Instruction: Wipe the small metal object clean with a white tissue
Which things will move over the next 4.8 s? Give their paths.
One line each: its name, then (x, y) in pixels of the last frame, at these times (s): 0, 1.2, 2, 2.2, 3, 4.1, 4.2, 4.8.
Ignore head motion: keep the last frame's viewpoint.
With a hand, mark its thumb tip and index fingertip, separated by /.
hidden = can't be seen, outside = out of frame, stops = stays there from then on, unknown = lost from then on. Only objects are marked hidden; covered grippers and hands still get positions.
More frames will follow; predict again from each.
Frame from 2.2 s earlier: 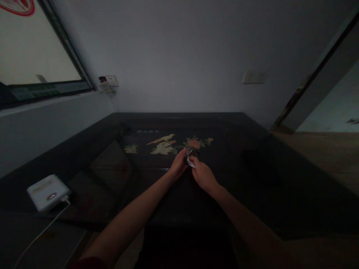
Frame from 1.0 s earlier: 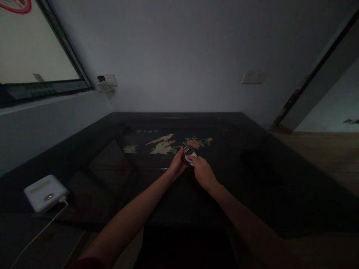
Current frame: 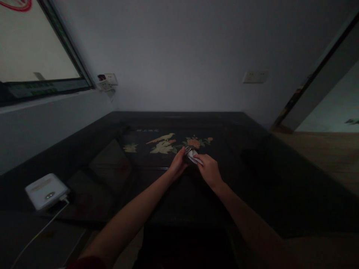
right hand: (197, 161)/(191, 158) (193, 167)/(184, 161) (193, 166)/(188, 160) (194, 168)/(186, 161) (192, 166)/(186, 160) (195, 168)/(185, 164) (195, 167)/(185, 162) (192, 164)/(187, 157)

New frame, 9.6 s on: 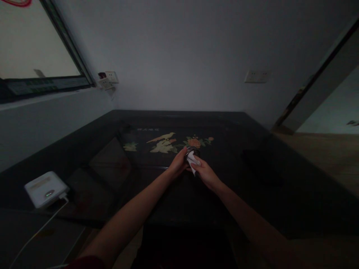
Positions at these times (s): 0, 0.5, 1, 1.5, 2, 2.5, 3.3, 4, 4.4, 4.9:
right hand: (190, 164)/(186, 154) (197, 167)/(187, 161) (195, 169)/(184, 162) (189, 168)/(185, 161) (199, 167)/(188, 160) (193, 160)/(189, 158) (197, 169)/(188, 160) (193, 168)/(184, 160) (198, 168)/(189, 160) (191, 165)/(186, 157)

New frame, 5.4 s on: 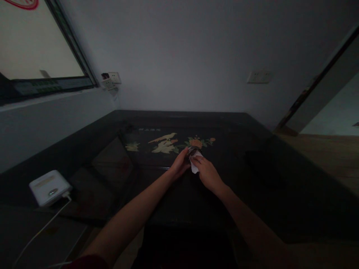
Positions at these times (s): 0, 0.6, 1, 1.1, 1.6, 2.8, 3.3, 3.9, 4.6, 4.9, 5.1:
right hand: (202, 168)/(190, 160) (198, 159)/(192, 153) (200, 163)/(192, 153) (201, 166)/(190, 154) (199, 168)/(187, 159) (199, 169)/(189, 159) (194, 168)/(186, 158) (194, 167)/(187, 159) (200, 169)/(188, 160) (194, 168)/(186, 159) (194, 163)/(190, 156)

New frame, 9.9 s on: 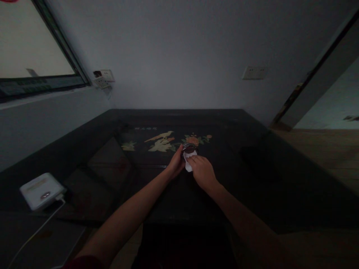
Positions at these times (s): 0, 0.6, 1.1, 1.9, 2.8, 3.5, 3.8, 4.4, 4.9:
white tissue: (189, 161) (191, 162) (190, 161) (187, 159) (198, 152) (194, 157) (189, 161) stops
right hand: (192, 165)/(185, 161) (189, 160)/(184, 154) (196, 166)/(185, 159) (187, 166)/(181, 157) (199, 151)/(194, 149) (198, 162)/(187, 153) (195, 164)/(184, 156) stops

